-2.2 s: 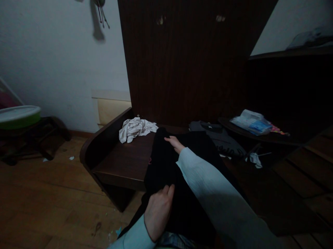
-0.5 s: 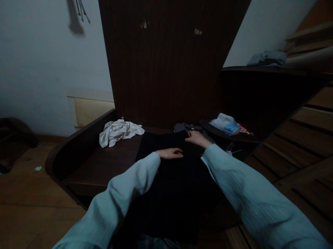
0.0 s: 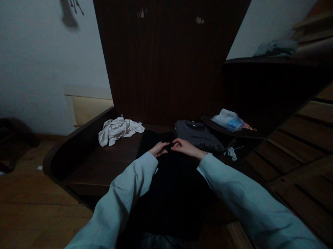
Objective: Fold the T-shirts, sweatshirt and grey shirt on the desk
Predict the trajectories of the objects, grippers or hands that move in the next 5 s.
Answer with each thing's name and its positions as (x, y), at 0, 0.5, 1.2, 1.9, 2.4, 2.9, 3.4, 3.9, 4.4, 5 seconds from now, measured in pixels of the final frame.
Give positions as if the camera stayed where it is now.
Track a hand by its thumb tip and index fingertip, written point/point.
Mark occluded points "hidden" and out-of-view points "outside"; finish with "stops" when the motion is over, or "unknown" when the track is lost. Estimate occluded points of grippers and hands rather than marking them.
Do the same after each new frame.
black T-shirt with pink print: (166, 183) (169, 186) (162, 184) (158, 185) (159, 189) (157, 185) (158, 185) (159, 187) (163, 186) (161, 181)
left hand: (169, 143)/(171, 143) (171, 139)/(172, 139) (166, 138)/(164, 135) (160, 156)/(164, 149) (159, 157)/(160, 149) (150, 179)/(152, 168) (134, 179)/(130, 180) (129, 180)/(131, 182) (151, 189)/(152, 188) (165, 185)/(167, 179)
right hand: (171, 150)/(171, 146) (218, 195)/(214, 193) (169, 214)/(157, 208) (162, 162)/(163, 153) (161, 163)/(163, 154) (167, 166)/(165, 158) (187, 180)/(192, 184) (192, 181)/(193, 183) (182, 166)/(182, 168) (163, 159)/(161, 157)

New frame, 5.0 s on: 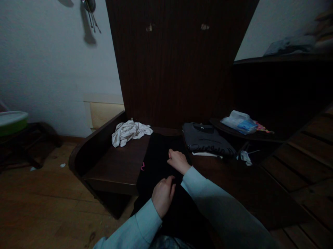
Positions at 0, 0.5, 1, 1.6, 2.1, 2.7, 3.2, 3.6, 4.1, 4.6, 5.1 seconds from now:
black T-shirt with pink print: (169, 181) (168, 183) (167, 180) (167, 170) (165, 168) (165, 167) (165, 163) (166, 166) (164, 166) (164, 167) (164, 169)
left hand: (173, 186)/(175, 180) (163, 194)/(162, 178) (166, 173)/(160, 160) (165, 146)/(161, 140) (153, 153)/(154, 150) (153, 151)/(155, 147) (154, 143)/(155, 140) (144, 182)/(145, 165) (136, 186)/(139, 174) (127, 198)/(136, 190) (131, 196)/(135, 194)
right hand: (171, 161)/(169, 158) (179, 193)/(176, 178) (171, 171)/(173, 160) (167, 144)/(171, 139) (176, 157)/(175, 151) (172, 154)/(177, 147) (172, 145)/(175, 140) (176, 164)/(170, 155) (160, 173)/(156, 171) (171, 166)/(170, 167) (164, 146)/(166, 148)

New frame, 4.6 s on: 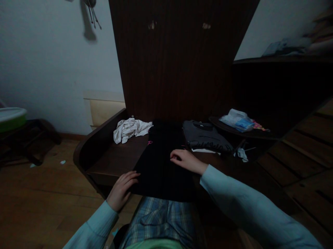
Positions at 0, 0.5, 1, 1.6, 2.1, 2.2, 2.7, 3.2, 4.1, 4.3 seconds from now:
left hand: (130, 190)/(139, 183) (134, 188)/(138, 186) (137, 188)/(137, 188) (143, 195)/(152, 188) (153, 201)/(159, 194) (156, 205)/(159, 193) (150, 140)/(148, 137) (153, 147)/(155, 143) (171, 182)/(170, 166) (170, 183)/(173, 167)
right hand: (172, 161)/(171, 161) (164, 142)/(167, 144) (163, 135)/(160, 137) (156, 144)/(154, 145) (162, 149)/(165, 145) (164, 148)/(166, 144) (163, 141)/(163, 136) (180, 146)/(181, 145) (183, 147)/(183, 149) (184, 147)/(182, 147)

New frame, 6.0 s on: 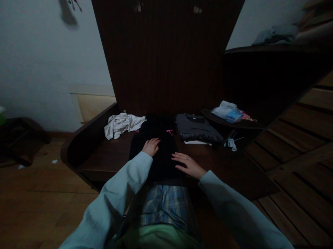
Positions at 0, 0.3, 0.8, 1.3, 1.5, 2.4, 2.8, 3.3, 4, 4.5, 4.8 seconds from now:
black T-shirt with pink print: (156, 149) (156, 150) (157, 150) (157, 152) (157, 151) (156, 152) (156, 151) (155, 152) (155, 151) (155, 153) (154, 158)
left hand: (156, 147)/(161, 141) (160, 164)/(161, 155) (133, 185)/(136, 172) (128, 181)/(136, 173) (124, 182)/(131, 177) (139, 188)/(151, 170) (142, 187)/(151, 167) (146, 185)/(152, 166) (151, 186)/(161, 170) (155, 185)/(161, 170) (157, 193)/(163, 183)
right hand: (176, 167)/(171, 161) (174, 178)/(170, 169) (185, 175)/(177, 173) (187, 176)/(176, 173) (187, 177)/(177, 174) (164, 156)/(165, 158) (156, 153)/(157, 155) (155, 153)/(157, 156) (156, 137)/(155, 135) (154, 132)/(151, 131) (152, 134)/(150, 132)

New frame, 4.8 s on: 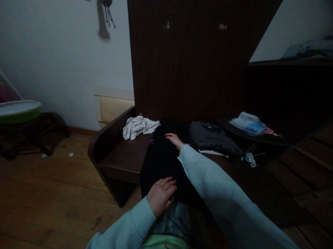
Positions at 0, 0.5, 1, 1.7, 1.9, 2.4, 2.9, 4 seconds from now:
black T-shirt with pink print: (169, 162) (170, 164) (170, 162) (173, 162) (173, 163) (175, 177) (177, 152) (174, 148)
left hand: (171, 198)/(178, 188) (172, 209)/(180, 199) (169, 219)/(178, 200) (150, 187)/(148, 182) (151, 189)/(149, 184) (147, 212)/(145, 192) (155, 143)/(158, 149) (151, 143)/(152, 142)
right hand: (167, 138)/(165, 136) (173, 138)/(169, 132) (173, 148)/(169, 143) (199, 201)/(197, 196) (198, 198)/(193, 191) (211, 225)/(206, 207) (208, 153)/(205, 160) (197, 150)/(197, 152)

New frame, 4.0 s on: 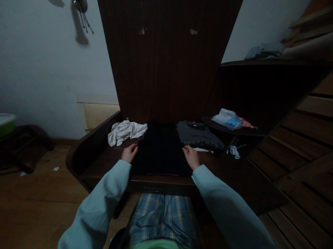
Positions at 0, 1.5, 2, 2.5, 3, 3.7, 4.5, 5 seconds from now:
black T-shirt with pink print: (161, 150) (162, 152) (161, 157) stops
left hand: (137, 148)/(139, 146) (134, 170)/(138, 168) (133, 182)/(136, 181) (134, 172)/(136, 171) (139, 147)/(139, 151) (139, 154)/(142, 150) (139, 148)/(139, 145) (140, 150)/(141, 148)
right hand: (183, 149)/(183, 152) (188, 172)/(185, 172) (193, 183)/(187, 183) (193, 172)/(191, 173) (184, 150)/(183, 154) (184, 156)/(186, 153) (185, 151)/(183, 151) (183, 153)/(182, 153)

